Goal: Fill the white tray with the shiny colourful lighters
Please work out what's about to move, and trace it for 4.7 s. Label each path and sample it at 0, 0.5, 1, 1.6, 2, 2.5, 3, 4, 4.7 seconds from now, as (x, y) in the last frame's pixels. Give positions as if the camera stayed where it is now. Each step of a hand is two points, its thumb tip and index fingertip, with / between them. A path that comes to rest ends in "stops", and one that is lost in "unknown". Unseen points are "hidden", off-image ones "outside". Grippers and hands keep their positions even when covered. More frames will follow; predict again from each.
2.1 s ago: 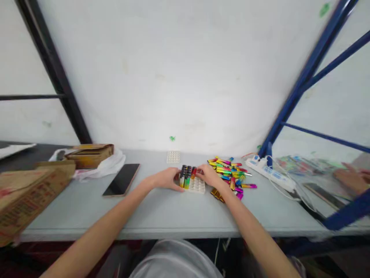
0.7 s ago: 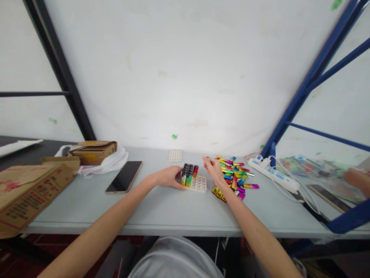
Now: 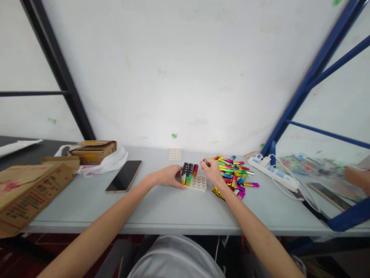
silver and gold lighter: (206, 163) (206, 161) (195, 173) stops
right hand: (201, 162)/(205, 169) (201, 158)/(200, 161) (194, 169)/(193, 168) (194, 170)/(193, 169) (207, 158)/(205, 158) (217, 160)/(217, 156) (217, 163)/(213, 162) (206, 156)/(209, 166) (203, 160)/(208, 169)

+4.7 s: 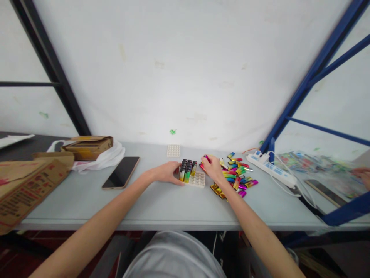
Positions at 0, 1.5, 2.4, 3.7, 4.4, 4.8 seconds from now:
magenta and gold lighter: (208, 160) (198, 170) (193, 172) stops
right hand: (202, 157)/(206, 165) (195, 165)/(196, 163) (207, 157)/(206, 159) (209, 154)/(209, 155) (203, 156)/(206, 162) (206, 151)/(207, 160)

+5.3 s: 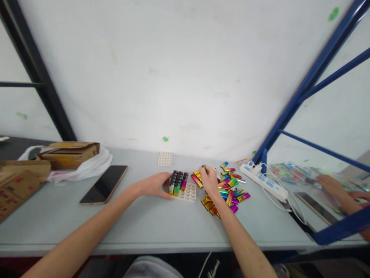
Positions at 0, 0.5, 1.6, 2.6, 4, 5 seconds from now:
green and gold lighter: (205, 170) (203, 170) (185, 186) stops
silver and gold lighter: hidden hidden hidden (204, 167) (203, 171) (189, 187)
right hand: (200, 167)/(203, 176) (198, 167)/(200, 175) (185, 183)/(185, 177) (204, 165)/(205, 164) (198, 166)/(204, 176) (190, 176)/(191, 179)

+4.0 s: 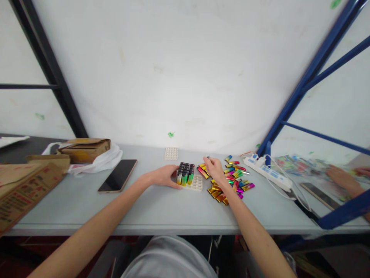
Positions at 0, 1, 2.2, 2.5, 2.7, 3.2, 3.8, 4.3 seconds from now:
silver and gold lighter: (209, 161) (197, 173) (193, 177) (189, 179) stops
right hand: (203, 158)/(209, 167) (196, 167)/(197, 170) (193, 173)/(194, 171) (217, 159)/(216, 157) (216, 164)/(216, 163) (215, 163)/(216, 162) (210, 151)/(209, 154) (206, 152)/(206, 165)

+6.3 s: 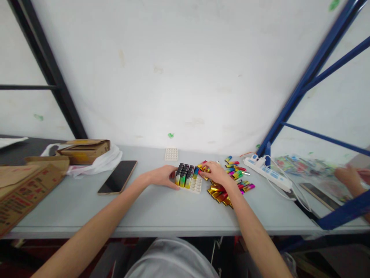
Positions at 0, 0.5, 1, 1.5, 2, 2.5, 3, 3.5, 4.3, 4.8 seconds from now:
red and gold lighter: (204, 168) (204, 160) (206, 157) (208, 163) (207, 163) (201, 169) (196, 175) stops
right hand: (201, 172)/(201, 169) (201, 161)/(200, 162) (203, 157)/(200, 156) (202, 159)/(208, 169) (200, 160)/(205, 169) unknown

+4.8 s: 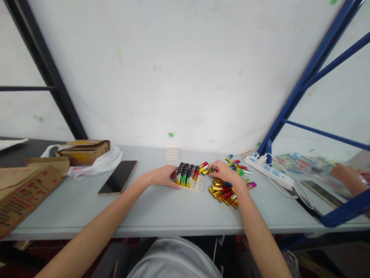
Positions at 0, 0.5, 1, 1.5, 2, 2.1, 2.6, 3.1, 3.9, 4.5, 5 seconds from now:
green and gold lighter: (208, 171) (206, 167) (207, 161) (207, 162) (206, 164) (206, 164) (206, 164) (204, 169) (195, 176) stops
right hand: (210, 174)/(208, 170) (206, 169)/(208, 167) (208, 156)/(205, 159) (208, 152)/(206, 165) (205, 156)/(208, 168) (203, 156)/(207, 168) (205, 154)/(206, 167) (200, 161)/(201, 164) (194, 173)/(198, 171) (199, 164)/(201, 166) (236, 158)/(240, 155)

